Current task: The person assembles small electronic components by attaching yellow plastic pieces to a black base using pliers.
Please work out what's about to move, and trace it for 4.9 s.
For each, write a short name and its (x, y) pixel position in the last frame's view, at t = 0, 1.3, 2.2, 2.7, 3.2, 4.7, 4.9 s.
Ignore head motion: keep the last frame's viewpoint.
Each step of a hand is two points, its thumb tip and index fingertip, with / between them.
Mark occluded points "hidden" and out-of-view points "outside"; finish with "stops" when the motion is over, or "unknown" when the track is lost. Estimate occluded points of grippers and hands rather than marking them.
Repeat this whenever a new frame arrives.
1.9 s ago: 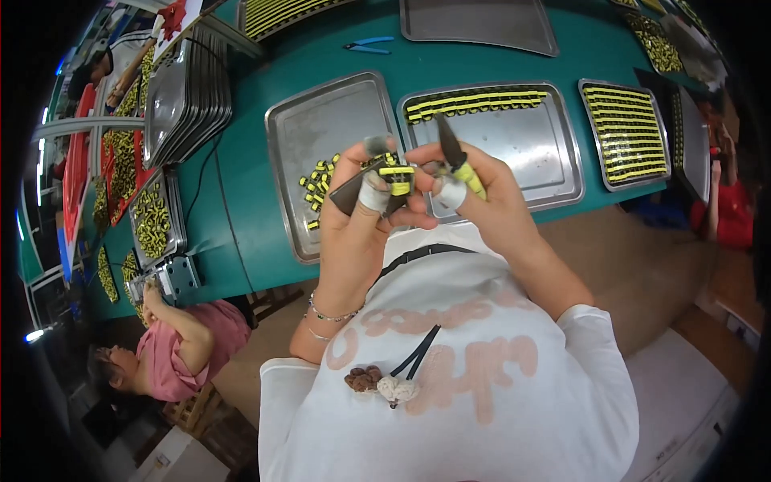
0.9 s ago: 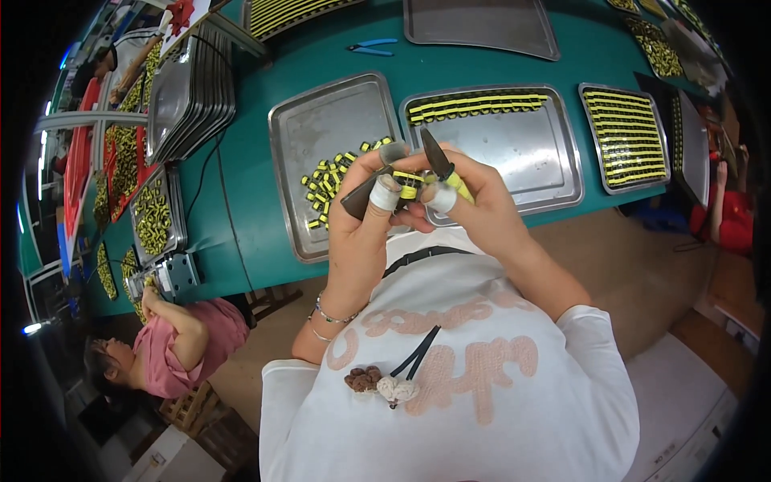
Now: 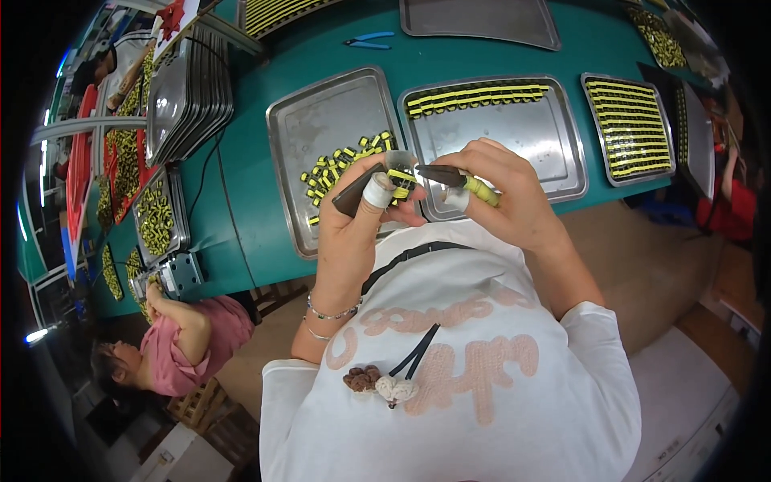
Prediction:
yellow-handled needle-nose pliers: (464, 182) (460, 156) (444, 192) (446, 199) (444, 184) (441, 175) (437, 177)
dark flat square plate: (357, 193) (346, 182) (365, 188) (374, 195) (379, 187) (390, 200) (379, 202)
small yellow and black component: (401, 182) (425, 175) (399, 186) (402, 194) (400, 188) (399, 188) (388, 178)
left hand: (383, 177)/(399, 157) (318, 165)/(349, 140) (290, 198)/(365, 102) (303, 218)/(372, 104) (353, 209)/(370, 106) (427, 182)/(398, 154) (413, 176)/(394, 156)
right hand: (468, 195)/(444, 167) (426, 190)/(421, 164) (431, 199)/(406, 168) (437, 203)/(410, 179) (427, 198)/(409, 175) (419, 203)/(399, 175) (416, 204)/(397, 176)

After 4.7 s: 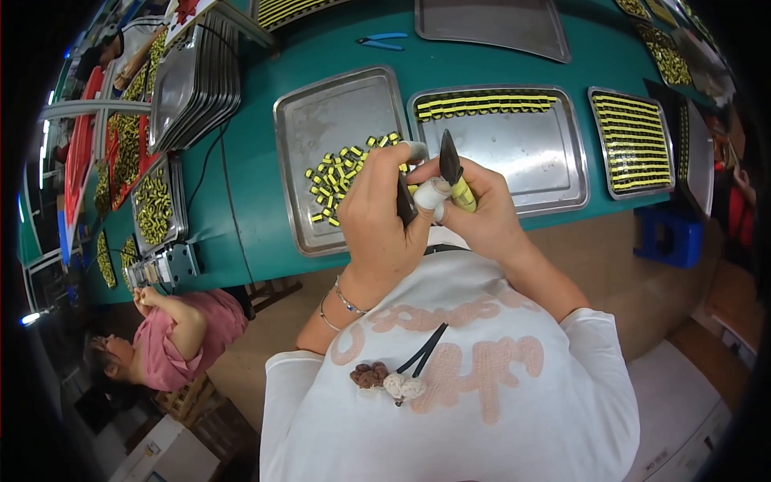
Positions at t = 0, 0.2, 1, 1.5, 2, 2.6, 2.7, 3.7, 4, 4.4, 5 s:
yellow-handled needle-nose pliers: (455, 178) (451, 181) (451, 173) (475, 209) (468, 222) (467, 259) (467, 267) (469, 269) (468, 273) (468, 280) (576, 234)
dark flat square plate: (405, 200) (393, 202) (377, 208) (380, 242) (380, 255) (380, 276) (381, 284) (385, 284) (387, 288) (390, 295) (365, 306)
small yellow and black component: (413, 189) (403, 178) (411, 189) (412, 225) (411, 235) (409, 273) (410, 283) (418, 289) (420, 293) (418, 298) (399, 309)
left hand: (442, 184)/(416, 155) (429, 178)/(411, 157) (419, 205)/(412, 167) (410, 239)/(408, 204) (413, 252)/(414, 216) (413, 289)/(426, 266) (410, 299)/(423, 277) (415, 295)/(425, 279) (415, 299)/(428, 280) (420, 313)/(432, 289) (396, 319)/(396, 299)
right hand: (432, 205)/(413, 177) (428, 206)/(411, 177) (438, 189)/(429, 179) (496, 214)/(485, 192) (493, 226)/(485, 203) (495, 252)/(492, 232) (494, 254)/(493, 238) (494, 268)/(490, 248) (494, 270)/(491, 252) (501, 266)/(497, 253) (578, 200)/(592, 184)

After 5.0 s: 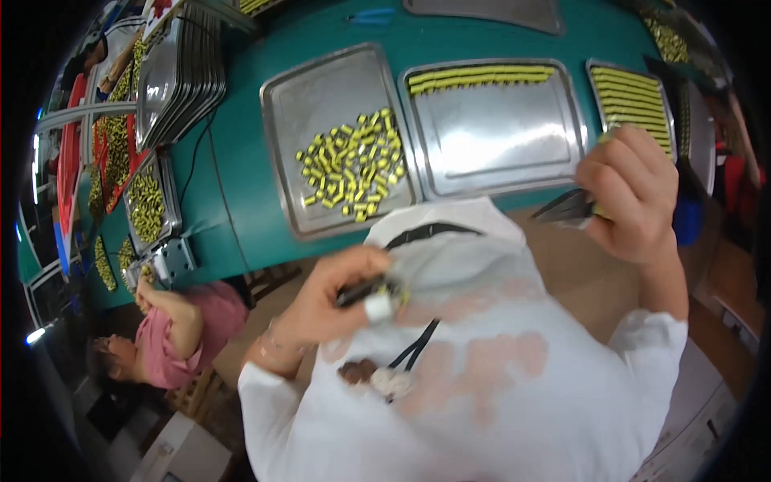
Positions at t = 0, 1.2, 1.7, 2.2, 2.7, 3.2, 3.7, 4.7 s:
yellow-handled needle-nose pliers: (579, 206) (462, 263) (468, 245) (455, 217) (460, 210) (456, 212) (452, 211) (447, 211)
dark flat square plate: (358, 292) (379, 285) (375, 278) (355, 236) (355, 229) (356, 225) (356, 227) (349, 227)
small yellow and black component: (394, 293) (410, 286) (406, 276) (395, 223) (395, 211) (393, 209) stops
left hand: (391, 303)/(390, 282) (410, 301)/(418, 271) (406, 292)/(413, 262) (391, 239)/(391, 198) (404, 230)/(385, 187) (411, 229)/(386, 187) (412, 231)/(388, 196) (411, 229)/(382, 194)
right hand: (580, 170)/(595, 153) (494, 249)/(492, 238) (495, 241)/(491, 223) (470, 228)/(455, 207) (477, 225)/(460, 196) (473, 223)/(454, 198) (463, 224)/(461, 205) (464, 219)/(450, 193)

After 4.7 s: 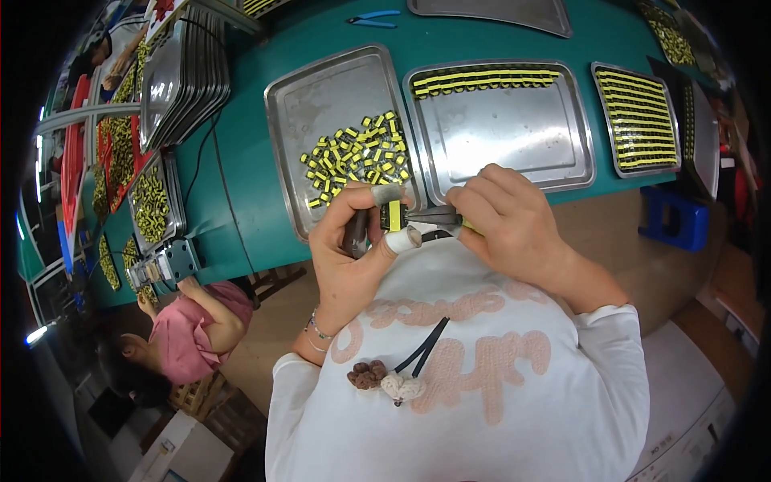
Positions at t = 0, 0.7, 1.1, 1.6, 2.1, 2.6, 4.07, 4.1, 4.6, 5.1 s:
yellow-handled needle-nose pliers: (454, 217) (456, 205) (444, 189) (454, 185) (446, 201) (450, 208) (460, 179) (458, 180) (439, 193) (448, 191)
dark flat square plate: (355, 233) (355, 218) (353, 224) (358, 212) (358, 219) (359, 230) (337, 181) (335, 179) (354, 175) (360, 181)
small yellow and black component: (394, 216) (384, 205) (393, 205) (388, 191) (388, 199) (390, 212) (417, 181) (414, 182) (396, 178) (401, 180)
left hand: (418, 236)/(389, 200) (375, 220)/(388, 177) (376, 203)/(388, 161) (391, 209)/(392, 167) (409, 223)/(386, 177) (413, 232)/(387, 192) (288, 173)/(334, 131) (283, 173)/(332, 125) (268, 189)/(360, 89) (286, 211)/(371, 87)
right hand: (471, 225)/(457, 200) (448, 220)/(441, 197) (415, 218)/(394, 189) (436, 202)/(427, 171) (468, 212)/(446, 188) (465, 214)/(453, 194) (422, 200)/(406, 168) (422, 201)/(405, 167) (427, 196)/(395, 160) (428, 198)/(397, 162)

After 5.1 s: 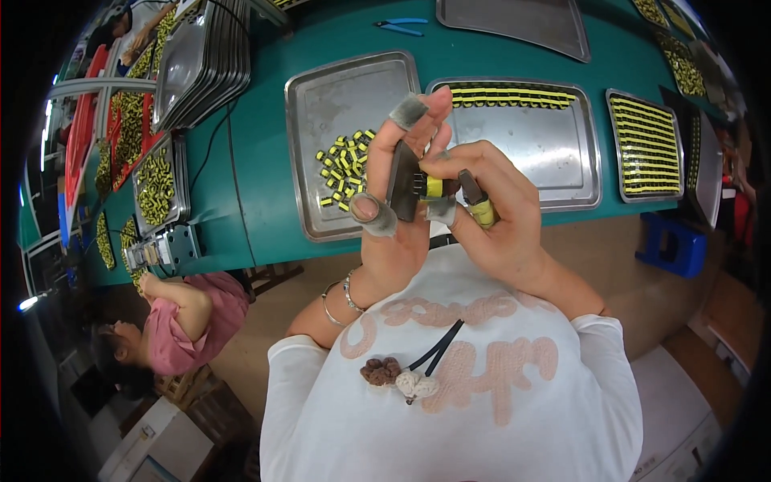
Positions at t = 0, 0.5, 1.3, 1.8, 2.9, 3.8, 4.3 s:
yellow-handled needle-nose pliers: (476, 201) (485, 198) (484, 209) (482, 208) (472, 172) (456, 218) (568, 123)
dark flat square plate: (402, 182) (407, 183) (411, 192) (418, 196) (431, 196) hidden hidden
small yellow and black component: (431, 187) (438, 187) (429, 199) (430, 201) hidden hidden (558, 118)
left hand: (335, 202)/(414, 93) (340, 205)/(414, 94) (365, 227)/(417, 100) (374, 234)/(422, 100) (476, 202)/(374, 111) (439, 162)/(462, 157) (391, 132)/(390, 118)
right hand: (454, 207)/(432, 169) (452, 203)/(437, 169) (458, 213)/(436, 182) (465, 212)/(441, 185) (443, 216)/(426, 172) (463, 209)/(447, 193) (560, 130)/(563, 113)

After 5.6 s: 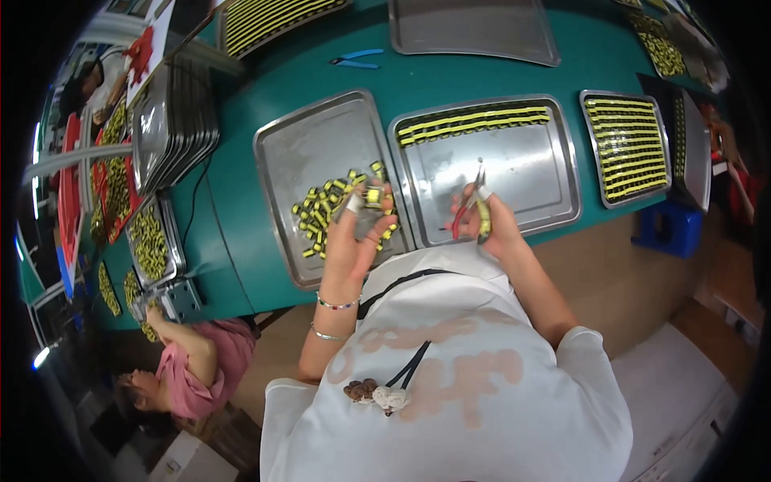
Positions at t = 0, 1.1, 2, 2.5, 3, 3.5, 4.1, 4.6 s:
yellow-handled needle-nose pliers: (478, 196) (453, 266) (451, 264) (447, 267) (447, 269) (442, 266) (443, 255) (427, 243)
dark flat square plate: (365, 222) (342, 284) (341, 283) (353, 286) (345, 290) (346, 285) (346, 282) (352, 268)
small yellow and black component: (373, 196) (372, 271) (381, 270) (394, 282) (382, 273) (383, 266) (383, 260) (399, 259)
left hand: (351, 194)/(369, 182) (379, 289)/(373, 239) (374, 285)/(378, 243) (389, 295)/(392, 253) (392, 293)/(373, 252) (400, 282)/(371, 257) (396, 275)/(370, 250) (378, 261)/(380, 235)
right hand: (482, 189)/(468, 190) (458, 282)/(437, 255) (463, 273)/(433, 252) (462, 263)/(439, 250) (460, 276)/(440, 256) (454, 272)/(441, 254) (449, 262)/(443, 244) (410, 266)/(392, 242)

